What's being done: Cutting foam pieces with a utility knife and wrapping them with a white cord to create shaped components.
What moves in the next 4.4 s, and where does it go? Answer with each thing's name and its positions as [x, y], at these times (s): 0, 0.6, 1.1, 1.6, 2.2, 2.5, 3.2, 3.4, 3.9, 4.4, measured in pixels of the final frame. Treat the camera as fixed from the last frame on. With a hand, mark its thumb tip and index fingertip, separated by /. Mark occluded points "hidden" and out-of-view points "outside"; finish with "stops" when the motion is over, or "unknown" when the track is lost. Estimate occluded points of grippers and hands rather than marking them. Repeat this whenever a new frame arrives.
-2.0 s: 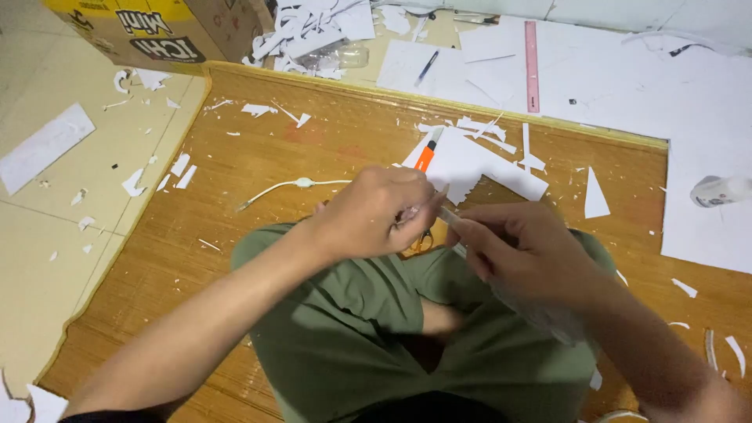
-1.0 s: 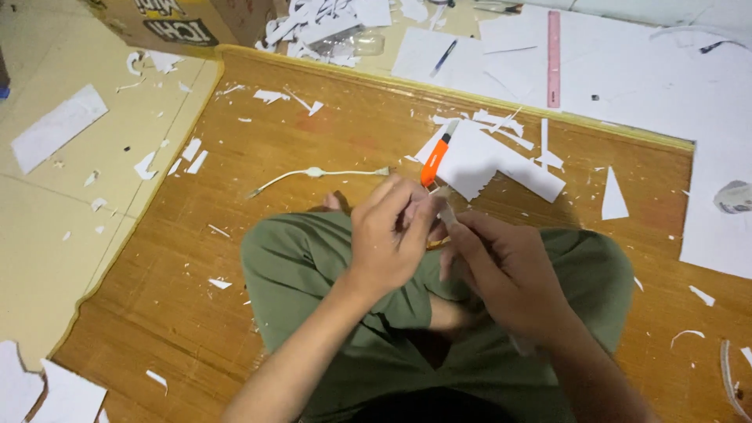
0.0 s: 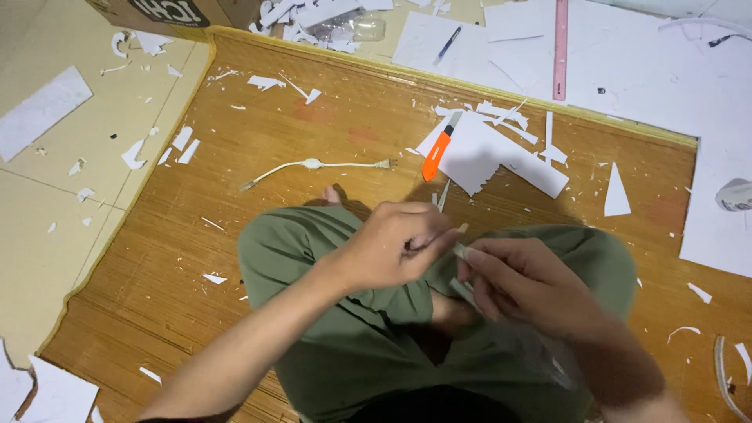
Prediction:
small foam shape wrapped with white cord: [535, 350] [573, 378] [576, 383] [564, 381] hidden hidden [517, 343] [520, 328] [565, 302] [553, 339]
small black pin connector: hidden hidden [464, 264] [457, 271] [463, 221] [444, 236] [438, 275] hidden hidden hidden
left hand: [455, 231]/[418, 252] [460, 261]/[450, 259] [461, 252]/[427, 266] [456, 260]/[423, 273] [456, 212]/[454, 227] [443, 205]/[456, 240] [431, 273]/[439, 268] [428, 254]/[427, 251] [439, 244]/[435, 238] [471, 315]/[460, 309]
right hand: [480, 251]/[463, 286] [503, 291]/[507, 330] [498, 290]/[501, 324] [491, 294]/[501, 330] [487, 258]/[467, 276] [481, 267]/[468, 295] [475, 267]/[491, 304] [472, 250]/[486, 288] [483, 226]/[493, 257] [482, 278]/[524, 290]

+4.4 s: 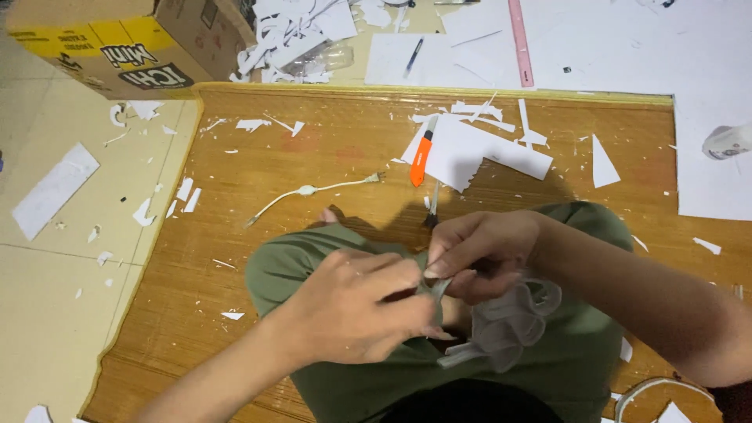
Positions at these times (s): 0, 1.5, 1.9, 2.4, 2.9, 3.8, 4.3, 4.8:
small foam shape wrapped with white cord: [508, 320] [522, 199] hidden hidden hidden hidden [446, 277] [462, 293]
left hand: [427, 311]/[414, 308] [344, 128]/[377, 159] [393, 114]/[404, 148] [396, 141]/[377, 134] [405, 159]/[397, 157] [384, 193]/[377, 214] [366, 200]/[352, 222] [367, 218]/[352, 240]
right hand: [439, 273]/[480, 277] [445, 145]/[450, 180] [437, 133]/[426, 155] [423, 167]/[414, 181] [416, 186]/[403, 190] [398, 211]/[394, 219] [397, 217]/[388, 222] [406, 231]/[389, 235]

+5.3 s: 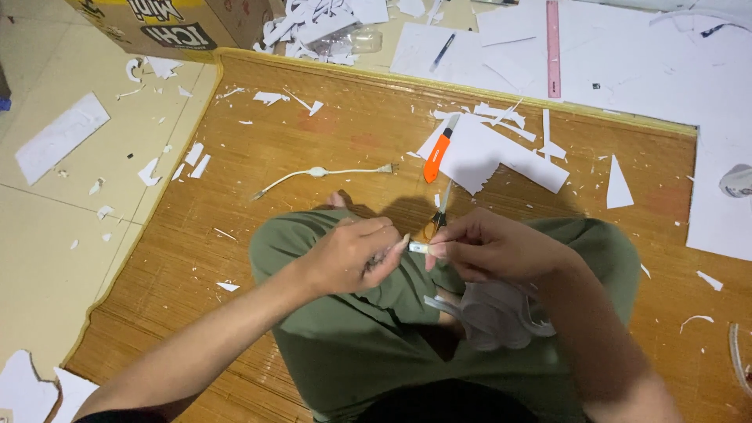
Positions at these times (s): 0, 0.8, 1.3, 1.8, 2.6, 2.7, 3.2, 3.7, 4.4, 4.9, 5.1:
small foam shape wrapped with white cord: [499, 315] [494, 290] [472, 295] [454, 286] [426, 270] [436, 258] [376, 223] [375, 251] [403, 238] [424, 229] [414, 209]
small black pin connector: hidden [412, 230] [412, 238] [415, 219] [417, 199] [411, 201] [451, 178] [466, 181] [488, 186] [523, 143] [478, 162]
left hand: [402, 238]/[384, 258] [373, 220]/[382, 239] [385, 222]/[414, 255] [418, 225]/[414, 237] [423, 214]/[443, 202] [421, 204]/[438, 221] [437, 210]/[448, 177] [447, 211]/[462, 192] [454, 219]/[477, 207] [397, 155]/[419, 139] [382, 137]/[405, 126]
right hand: [441, 255]/[418, 262] [450, 243]/[429, 248] [447, 249]/[432, 267] [445, 235]/[432, 252] [436, 219]/[423, 248] [442, 216]/[432, 230] [453, 189]/[483, 170] [463, 177]/[480, 175] [517, 169]/[535, 180] [554, 129]/[548, 155] [491, 153]/[484, 169]

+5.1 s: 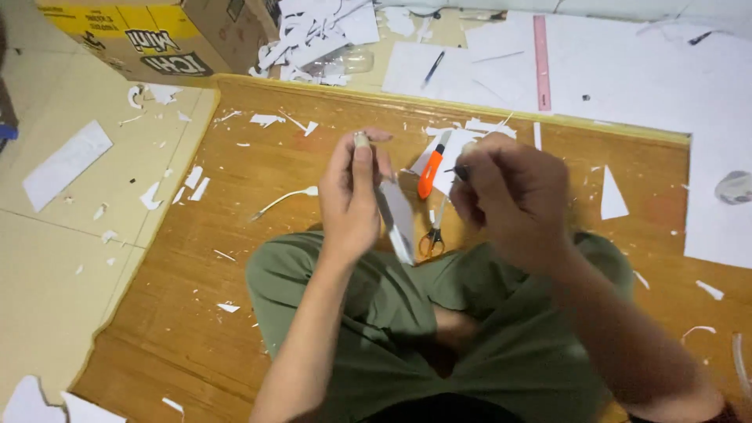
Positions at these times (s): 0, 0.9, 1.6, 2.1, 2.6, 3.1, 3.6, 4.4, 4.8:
small foam shape wrapped with white cord: [397, 221] [357, 191] stops
small black pin connector: [459, 172] [395, 203] [402, 212] [407, 219] [399, 227] [399, 224] [397, 219] [394, 220] [393, 212]
left hand: [365, 149]/[388, 137] [382, 198]/[396, 213] [352, 191]/[379, 229] [385, 227]/[387, 191] [397, 234]/[380, 224] [396, 229]/[385, 221] [393, 230]/[392, 220] [397, 239]/[388, 208] [385, 229]/[384, 206]
right hand: [473, 162]/[466, 178] [401, 196]/[406, 214] [438, 170]/[433, 197] [422, 201]/[415, 223] [403, 211]/[404, 234] [404, 212]/[402, 233] [401, 207]/[397, 223] [410, 206]/[401, 226] [406, 205]/[397, 213]

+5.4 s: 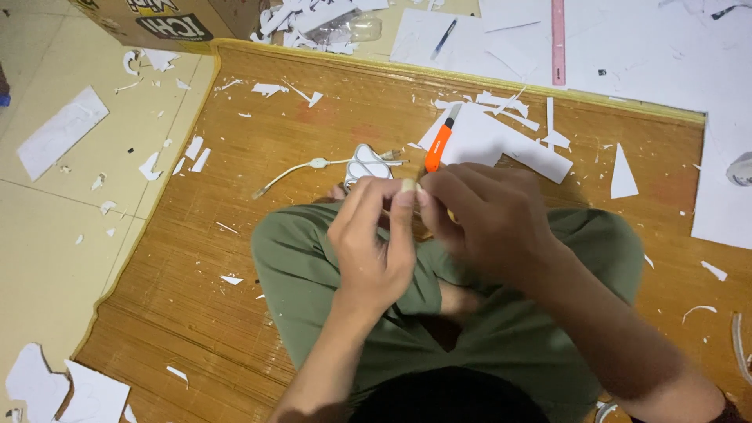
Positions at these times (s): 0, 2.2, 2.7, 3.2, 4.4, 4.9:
left hand: [407, 190]/[416, 193] [409, 167]/[420, 191] [393, 173]/[406, 193] [361, 172]/[376, 189] [365, 180]/[378, 193] [368, 177]/[382, 195]

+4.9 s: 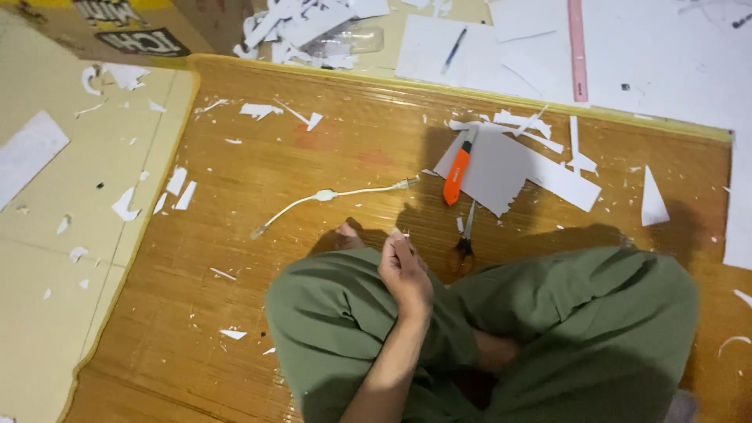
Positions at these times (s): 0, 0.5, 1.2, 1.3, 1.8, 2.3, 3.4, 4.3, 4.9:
foam board with cord lettering: hidden hidden outside outside outside outside outside outside [259, 397]
left hand: [393, 235]/[410, 256] [362, 254]/[380, 270] [258, 279]/[276, 279] [237, 304]/[247, 299] outside outside outside outside [153, 298]/[210, 295]

